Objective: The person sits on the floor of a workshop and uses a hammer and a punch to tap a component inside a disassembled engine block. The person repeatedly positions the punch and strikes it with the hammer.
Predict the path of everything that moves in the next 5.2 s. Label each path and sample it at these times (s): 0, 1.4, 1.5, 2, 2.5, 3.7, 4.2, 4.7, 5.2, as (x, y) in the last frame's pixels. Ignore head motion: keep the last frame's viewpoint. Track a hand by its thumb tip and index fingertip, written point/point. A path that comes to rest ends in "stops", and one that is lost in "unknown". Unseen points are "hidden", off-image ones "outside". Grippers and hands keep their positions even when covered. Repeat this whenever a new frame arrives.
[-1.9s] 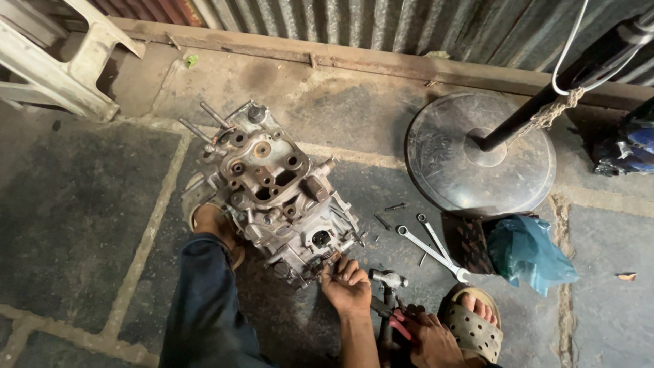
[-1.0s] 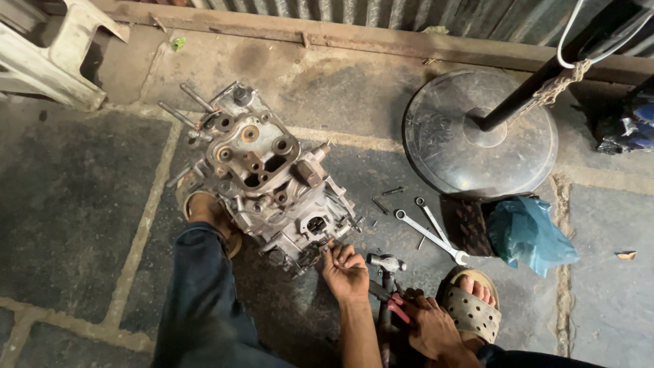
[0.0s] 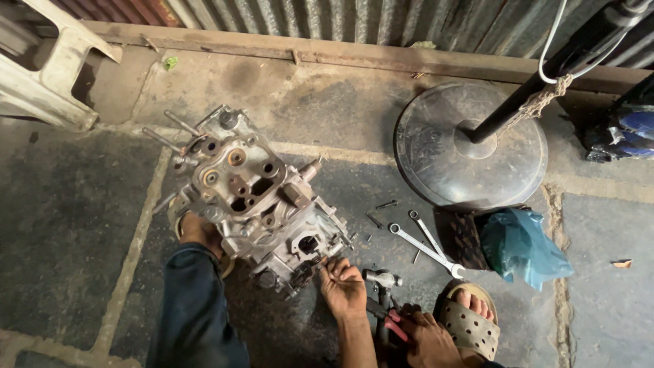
red-handled pliers: (388, 319) (388, 321) (388, 321) (388, 321) (388, 320) (388, 321) (390, 321) (364, 299) (346, 295)
left hand: (318, 266)/(323, 264) (315, 265)/(320, 261) (316, 266)/(321, 260) (314, 264)/(319, 263) (316, 264)/(320, 265) (313, 267)/(321, 261) (313, 262)/(321, 257) (329, 281)/(297, 250) (319, 306)/(296, 245)
right hand: (411, 348)/(387, 315) (413, 348)/(393, 319) (414, 348)/(395, 319) (365, 313)/(365, 300) (328, 262)/(319, 265) (411, 349)/(391, 317) (409, 340)/(393, 315) (377, 328)/(366, 301) (358, 329)/(356, 290)

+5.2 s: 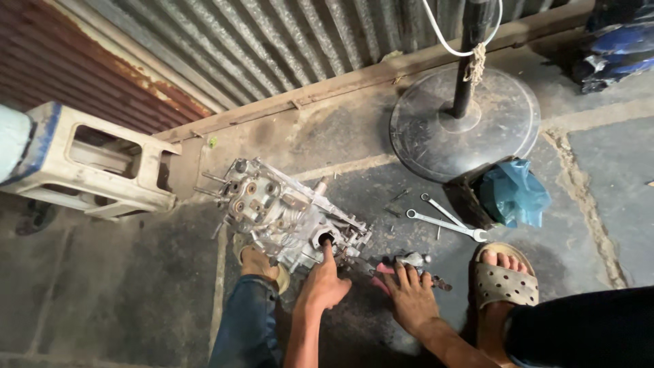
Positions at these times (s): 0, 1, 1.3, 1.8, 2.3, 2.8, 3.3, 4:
red-handled pliers: (377, 275) (379, 273) (384, 275) (379, 271) (379, 274) (378, 277) (394, 279) (389, 280)
left hand: (345, 280)/(320, 240) (349, 285)/(323, 240) (347, 288)/(323, 245) (348, 285)/(323, 242) (348, 287)/(323, 241) (356, 288)/(328, 246) (366, 275)/(329, 247) (371, 269)/(323, 242)
right hand: (395, 302)/(385, 269) (400, 297)/(385, 265) (399, 293)/(391, 279) (392, 286)/(383, 259) (393, 297)/(385, 281) (389, 291)/(386, 272) (400, 295)/(394, 276) (396, 313)/(389, 283)

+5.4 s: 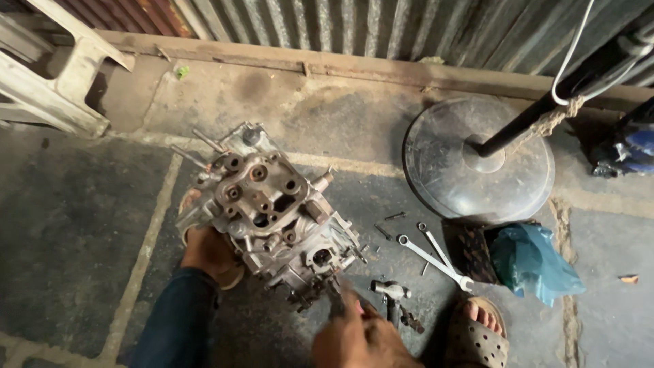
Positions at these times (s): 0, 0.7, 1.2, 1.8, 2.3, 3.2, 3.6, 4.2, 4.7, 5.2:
red-handled pliers: (342, 300) (349, 311) hidden hidden (346, 314) (348, 313) (350, 316) (350, 316) (354, 331) (355, 338)
left hand: (219, 204)/(237, 203) (385, 318)/(352, 296) (357, 292)/(316, 252) (363, 302)/(315, 253) (401, 367)/(375, 325) outside/(378, 344) outside/(381, 341) outside/(379, 349) (355, 293)/(312, 255) (358, 294)/(312, 253)
right hand: (361, 345)/(358, 330) (355, 341)/(350, 321) (356, 342)/(352, 319) (344, 354)/(336, 338) (349, 356)/(341, 339) (353, 348)/(348, 332) (348, 332)/(353, 343) (350, 333)/(352, 341) (350, 352)/(353, 346) (346, 353)/(342, 347)

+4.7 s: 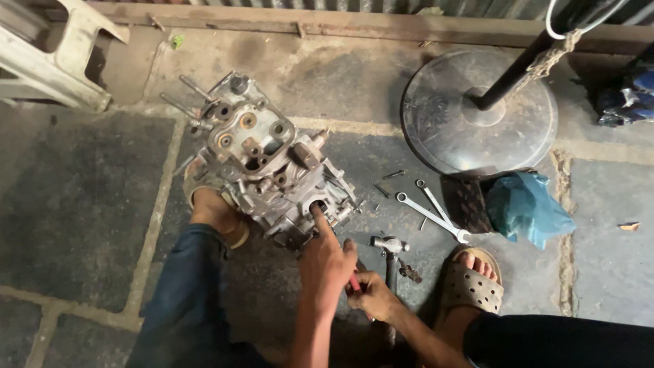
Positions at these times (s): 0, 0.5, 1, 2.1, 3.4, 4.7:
red-handled pliers: (354, 281) (353, 287) (354, 286) (365, 293) stops
left hand: (351, 241)/(310, 208) (354, 243)/(309, 207) (358, 247)/(311, 207) (315, 257)/(318, 255) (315, 257)/(318, 256) (351, 252)/(310, 207)
right hand: (350, 301)/(353, 297) (346, 302)/(343, 297) (350, 298)/(358, 291) (339, 233)/(329, 235) (337, 231)/(330, 233) (337, 229)/(333, 230)

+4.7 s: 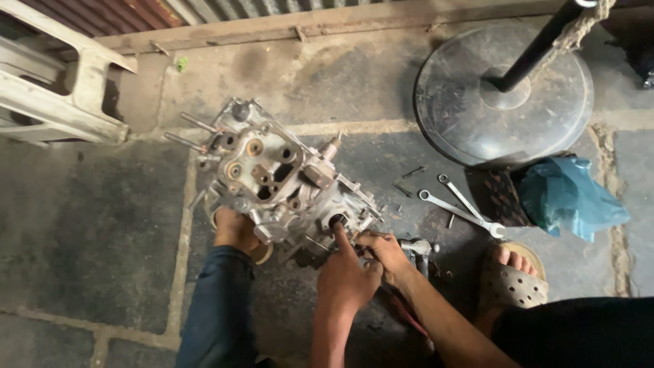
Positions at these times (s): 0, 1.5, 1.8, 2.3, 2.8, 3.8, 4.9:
red-handled pliers: (396, 302) hidden hidden (383, 288) (411, 300) (405, 287) (365, 284)
left hand: (376, 266)/(328, 222) (378, 264)/(325, 222) (382, 267)/(324, 224) (369, 263)/(329, 219) (367, 234)/(346, 221) (376, 249)/(342, 228) (349, 255)/(334, 220)
right hand: (360, 238)/(356, 240) (357, 247)/(350, 245) (356, 252)/(352, 249) (377, 307)/(384, 288) (400, 306)/(411, 291) (391, 310)/(400, 287) (365, 278)/(327, 287)

